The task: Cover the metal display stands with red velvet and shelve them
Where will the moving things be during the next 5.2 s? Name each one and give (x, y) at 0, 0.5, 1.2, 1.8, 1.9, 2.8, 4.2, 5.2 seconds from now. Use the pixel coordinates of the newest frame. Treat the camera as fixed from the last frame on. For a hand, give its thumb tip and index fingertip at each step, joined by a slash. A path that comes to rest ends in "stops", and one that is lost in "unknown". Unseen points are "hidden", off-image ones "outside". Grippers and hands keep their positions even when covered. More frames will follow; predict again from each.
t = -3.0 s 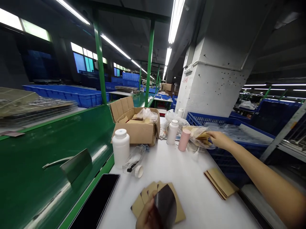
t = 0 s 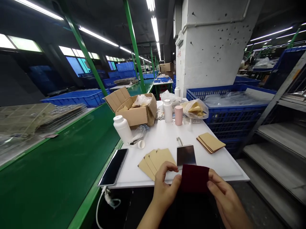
red velvet sheet: (195, 179) (192, 175) (187, 160) stops
left hand: (177, 172)/(177, 172) (181, 170)/(181, 173) (179, 156)/(178, 163) (179, 156)/(177, 163) (179, 156)/(177, 163) (179, 155)/(177, 162) (179, 154)/(177, 161) (179, 152)/(177, 160)
right hand: (208, 183)/(203, 170) (204, 171)/(207, 160) (195, 154)/(195, 161) (195, 155)/(195, 162) (195, 155)/(195, 162) stops

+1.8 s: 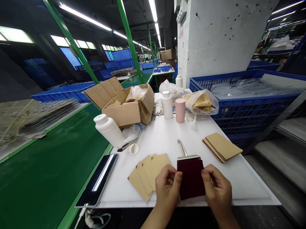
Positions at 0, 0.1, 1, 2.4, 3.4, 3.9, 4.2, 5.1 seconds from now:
left hand: (179, 171)/(177, 180) (179, 171)/(177, 180) (180, 169)/(177, 179) (181, 168)/(177, 177) (180, 166)/(177, 176) (181, 161)/(175, 173) (177, 156)/(175, 173) (195, 154)/(191, 159)

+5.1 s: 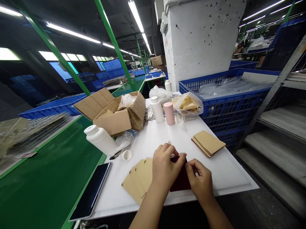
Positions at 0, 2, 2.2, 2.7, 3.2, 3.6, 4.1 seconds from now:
red velvet sheet: (181, 175) (178, 174) (179, 168) (178, 166) (179, 176) (156, 187) (145, 192)
metal display stand: hidden (177, 159) (178, 156) (177, 153) (183, 177) (162, 187) (152, 188)
left hand: (180, 153)/(177, 158) (176, 184)/(170, 171) (174, 183)/(171, 170) (171, 179)/(171, 167) (171, 192)/(174, 174) (147, 205)/(156, 181) (140, 216)/(149, 182)
right hand: (187, 164)/(188, 173) (184, 172)/(186, 169) (188, 174)/(187, 168) (198, 179)/(185, 163) (178, 200)/(198, 167) (187, 212)/(174, 177) unknown

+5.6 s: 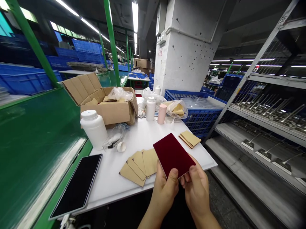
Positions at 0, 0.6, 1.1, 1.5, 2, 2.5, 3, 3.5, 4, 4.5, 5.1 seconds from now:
red velvet sheet: (173, 156) (174, 160) (174, 160) (175, 161) (178, 161) (180, 163) (177, 159) (177, 162) (175, 160) (174, 157) (181, 165)
metal display stand: (173, 158) (174, 161) (174, 162) (175, 162) (178, 161) (180, 163) (177, 161) (177, 162) (175, 161) (174, 158) (174, 150)
left hand: (177, 168)/(170, 154) (178, 172)/(167, 154) (177, 173)/(167, 156) (178, 174)/(168, 156) (179, 178)/(171, 158) unknown
right hand: (192, 164)/(183, 156) (191, 162)/(182, 157) (191, 164)/(182, 158) (191, 165)/(183, 158) (193, 167)/(186, 160) (198, 168)/(189, 161) (193, 170)/(186, 158) (196, 168)/(187, 160) (194, 175)/(185, 161) (187, 164)/(184, 175) (184, 173)/(183, 184)

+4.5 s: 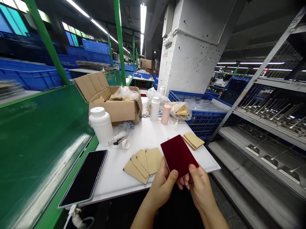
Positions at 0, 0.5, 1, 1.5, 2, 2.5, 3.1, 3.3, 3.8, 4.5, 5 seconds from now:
red velvet sheet: (179, 156) (185, 164) (189, 174) (188, 180) (185, 184) (184, 186) (189, 193) (188, 194) (191, 187) (182, 177) (197, 186)
metal display stand: (179, 157) (179, 149) (181, 157) (181, 166) (178, 172) (183, 176) (189, 185) (189, 186) (189, 177) (177, 163) (195, 163)
left hand: (176, 169)/(177, 156) (182, 179)/(183, 166) (165, 176)/(166, 163) (168, 182)/(170, 168) (169, 179)/(171, 174) (170, 173)/(172, 170) (189, 190)/(182, 185) (193, 197)/(184, 181) (185, 181)/(178, 177) (168, 169)/(162, 172) (183, 178)/(180, 161)
right hand: (191, 164)/(188, 175) (188, 173)/(187, 183) (197, 183)/(195, 188) (196, 189)/(191, 188) (195, 192)/(192, 189) (194, 192)/(189, 188) (198, 199)/(193, 200) (197, 198)/(194, 201) (197, 180)/(195, 175) (215, 181)/(191, 161) (205, 173)/(200, 176)

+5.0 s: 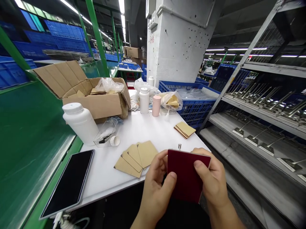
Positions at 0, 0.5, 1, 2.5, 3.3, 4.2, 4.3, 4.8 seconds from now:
red velvet sheet: (187, 176) (179, 177) (187, 177) (182, 175) (185, 177) (186, 188) (186, 189) (186, 185)
metal display stand: (185, 153) (176, 156) (181, 162) (179, 154) (182, 155) (201, 184) (201, 185) (203, 175)
left hand: (174, 170)/(169, 153) (174, 168)/(175, 157) (169, 175)/(177, 152) (170, 161)/(176, 155) (174, 162)/(180, 159) (171, 161)/(180, 164) (171, 161)/(180, 164) (172, 164)/(179, 161)
right hand: (195, 162)/(190, 165) (186, 159)/(184, 156) (196, 152)/(190, 152) (188, 162)/(184, 165) (207, 157)/(185, 153) (208, 183)/(186, 159) (207, 183)/(186, 159) (203, 181)/(187, 158)

